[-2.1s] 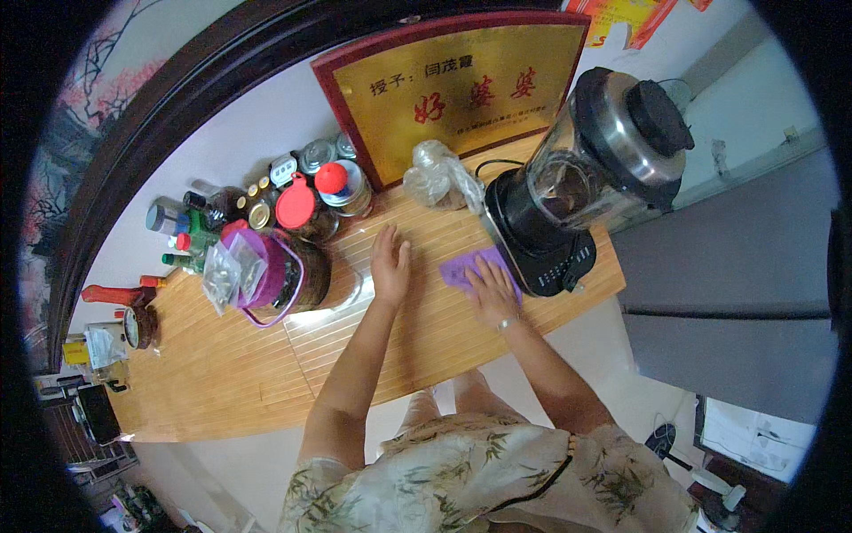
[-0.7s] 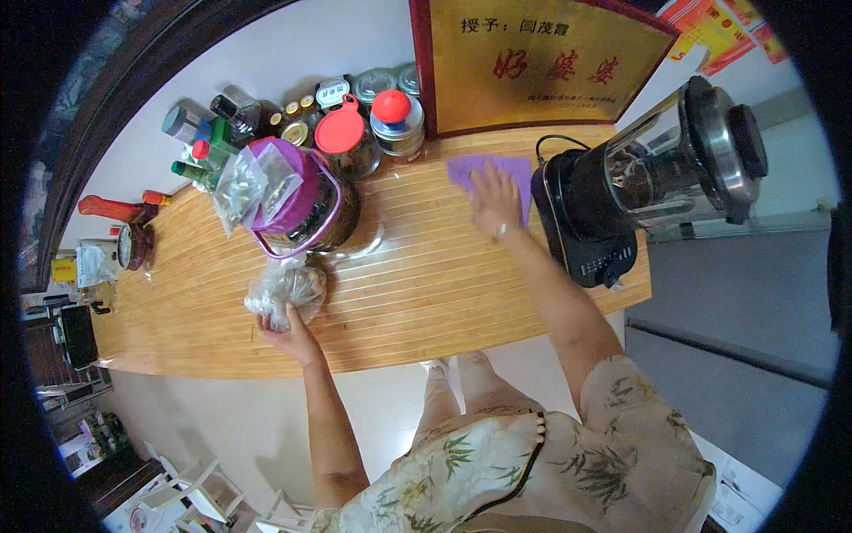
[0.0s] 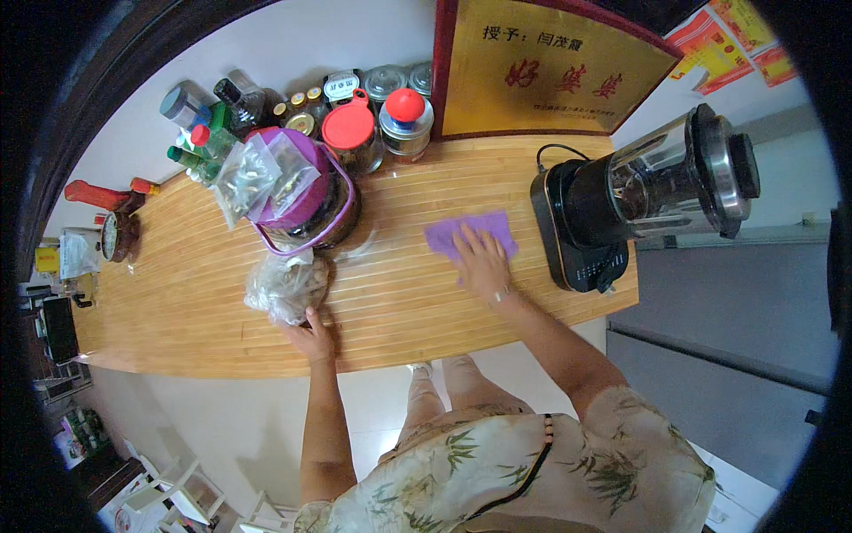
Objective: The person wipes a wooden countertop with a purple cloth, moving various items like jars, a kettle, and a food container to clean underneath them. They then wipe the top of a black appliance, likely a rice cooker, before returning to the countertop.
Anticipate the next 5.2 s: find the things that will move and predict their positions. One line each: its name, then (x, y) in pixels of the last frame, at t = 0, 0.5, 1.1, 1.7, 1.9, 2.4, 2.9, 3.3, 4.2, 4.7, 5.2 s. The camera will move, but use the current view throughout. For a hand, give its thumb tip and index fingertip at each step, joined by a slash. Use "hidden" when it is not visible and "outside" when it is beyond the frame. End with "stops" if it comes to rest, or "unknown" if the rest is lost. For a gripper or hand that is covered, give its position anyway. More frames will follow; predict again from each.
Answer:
purple cloth: (470, 233) (477, 227) (475, 211) (469, 177) (479, 231) (484, 236) (479, 235) (465, 231) (443, 242) (450, 203) (459, 199)
right hand: (457, 260)/(455, 233) (472, 243)/(465, 216) (481, 217)/(471, 200) (473, 192)/(471, 182) (492, 236)/(482, 225) (495, 248)/(487, 234) (516, 213)/(513, 205) (450, 221)/(463, 192) (434, 244)/(429, 219) (431, 213)/(423, 187) (444, 207)/(434, 188)

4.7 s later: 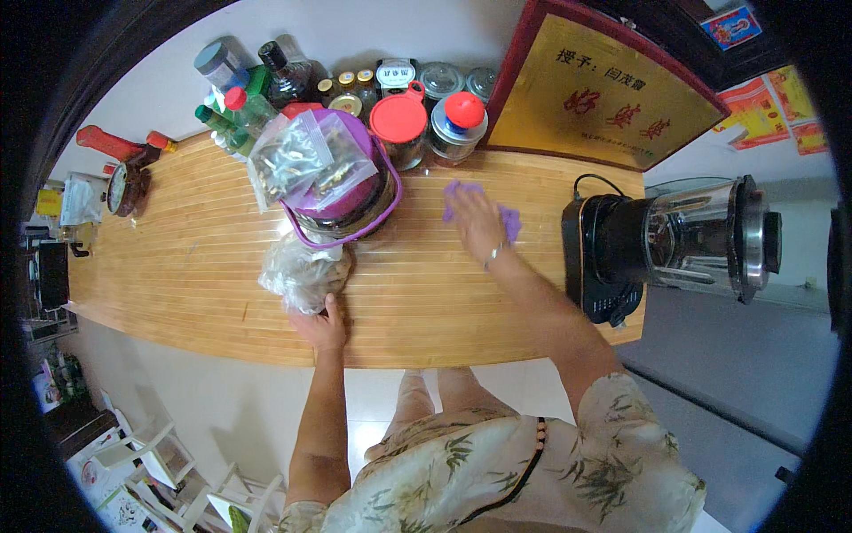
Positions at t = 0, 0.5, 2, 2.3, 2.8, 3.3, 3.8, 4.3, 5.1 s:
purple cloth: (479, 211) (488, 208) (512, 211) (438, 214) (455, 221) (461, 214) (480, 199) stops
right hand: (458, 218)/(455, 190) (472, 213)/(464, 193) (479, 205)/(476, 192) (432, 206)/(436, 201) (441, 210)/(448, 205) (445, 195)/(450, 194) (441, 198)/(441, 186) (443, 203)/(443, 191) (444, 195)/(441, 183)

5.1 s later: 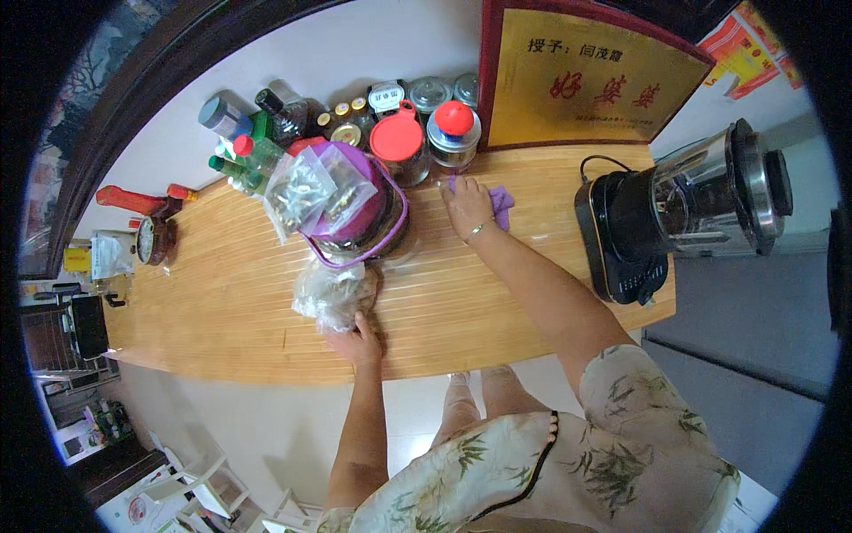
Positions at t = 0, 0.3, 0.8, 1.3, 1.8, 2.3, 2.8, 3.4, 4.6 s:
purple cloth: (485, 201) (498, 230) (494, 205) (487, 198) (484, 202) (486, 209) (486, 217) (489, 313) (437, 268)
left hand: (359, 311)/(326, 313) (357, 313)/(322, 314) (358, 313)/(326, 316) (361, 313)/(326, 314) (360, 315)/(329, 314) (359, 313)/(324, 313) (357, 309)/(325, 307) (403, 329)/(373, 316) (466, 287)/(455, 269)
right hand: (451, 205)/(447, 193) (463, 226)/(458, 212) (458, 206)/(454, 194) (453, 209)/(451, 197) (449, 211)/(446, 196) (456, 217)/(454, 205) (454, 222)/(455, 211) (502, 286)/(479, 279) (524, 288)/(522, 277)

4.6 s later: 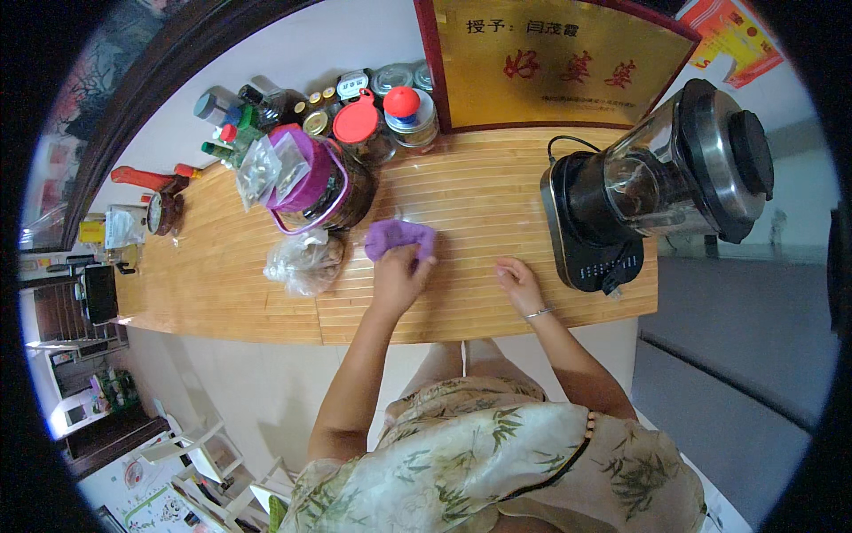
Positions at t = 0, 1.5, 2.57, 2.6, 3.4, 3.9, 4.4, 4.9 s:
purple cloth: (401, 241) (449, 201) (478, 216) (483, 210) (507, 194) (501, 271) (499, 194) (489, 198)
left hand: (427, 261)/(419, 244) (441, 221)/(440, 195) (464, 224)/(464, 200) (465, 218)/(465, 193) (495, 214)/(503, 187) (484, 290)/(486, 258) (488, 211)/(484, 186) (478, 223)/(470, 195)
right hand: (496, 270)/(496, 259) (452, 207)/(451, 184) (469, 242)/(483, 212) (472, 232)/(487, 202) (500, 216)/(520, 189) (497, 294)/(512, 263) (495, 205)/(512, 178) (489, 209)/(497, 180)

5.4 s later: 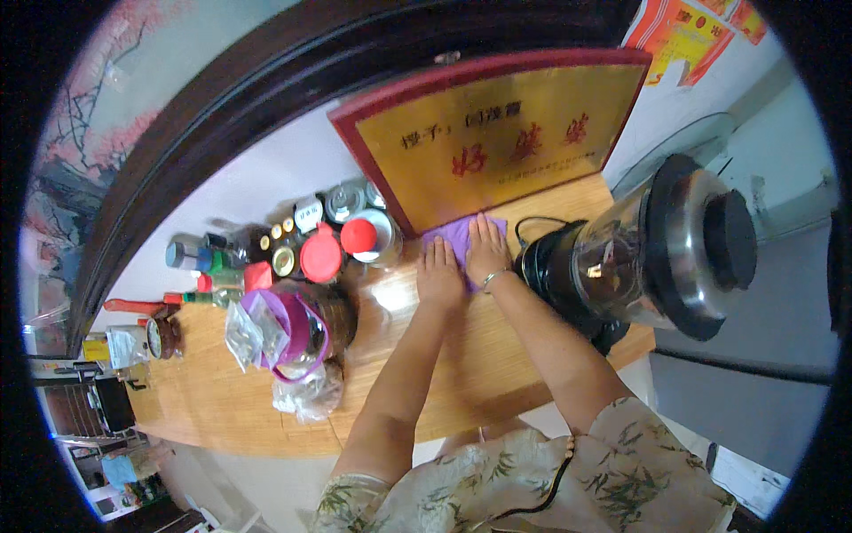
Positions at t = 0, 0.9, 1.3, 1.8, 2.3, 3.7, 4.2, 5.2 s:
purple cloth: (463, 243) (457, 354) (412, 282) (421, 290) (481, 299) (498, 370) (509, 379) (477, 339)
clear plastic bag of food: (309, 392) (309, 392) (309, 392) (309, 392) (309, 392) (399, 401) (424, 294) (424, 294)
left hand: (459, 271)/(444, 245) (455, 381)/(431, 352) (415, 304)/(393, 281) (418, 310)/(398, 282) (475, 321)/(466, 293) (389, 385)/(369, 375) (420, 315)/(396, 298) (357, 362)/(348, 349)
right hand: (470, 253)/(476, 224) (466, 358)/(463, 327) (421, 294)/(416, 268) (430, 301)/(423, 274) (486, 314)/(506, 282) (497, 381)/(507, 352) (500, 396)/(525, 364) (475, 356)/(481, 320)

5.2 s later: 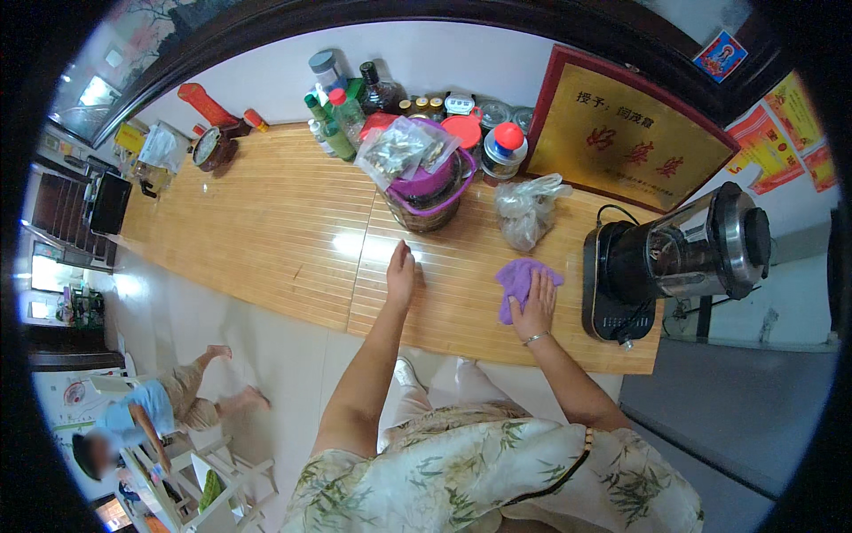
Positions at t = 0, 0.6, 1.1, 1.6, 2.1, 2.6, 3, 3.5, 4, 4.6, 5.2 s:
purple cloth: (526, 286) (406, 283) (342, 285) (288, 233) (220, 244) (176, 246) (161, 237) (143, 234) (138, 236) (127, 236) (121, 230)
left hand: (410, 253)/(404, 241) (336, 313)/(333, 297) (340, 310)/(332, 283) (286, 259)/(280, 236) (220, 266)/(213, 253) (178, 262)/(173, 252) (158, 252)/(159, 243) (141, 247)/(142, 241) (134, 248)/(136, 240) (123, 244)/(125, 237) (117, 238)/(119, 233)
right hand: (515, 301)/(538, 271) (378, 295)/(382, 263) (350, 302)/(347, 273) unknown

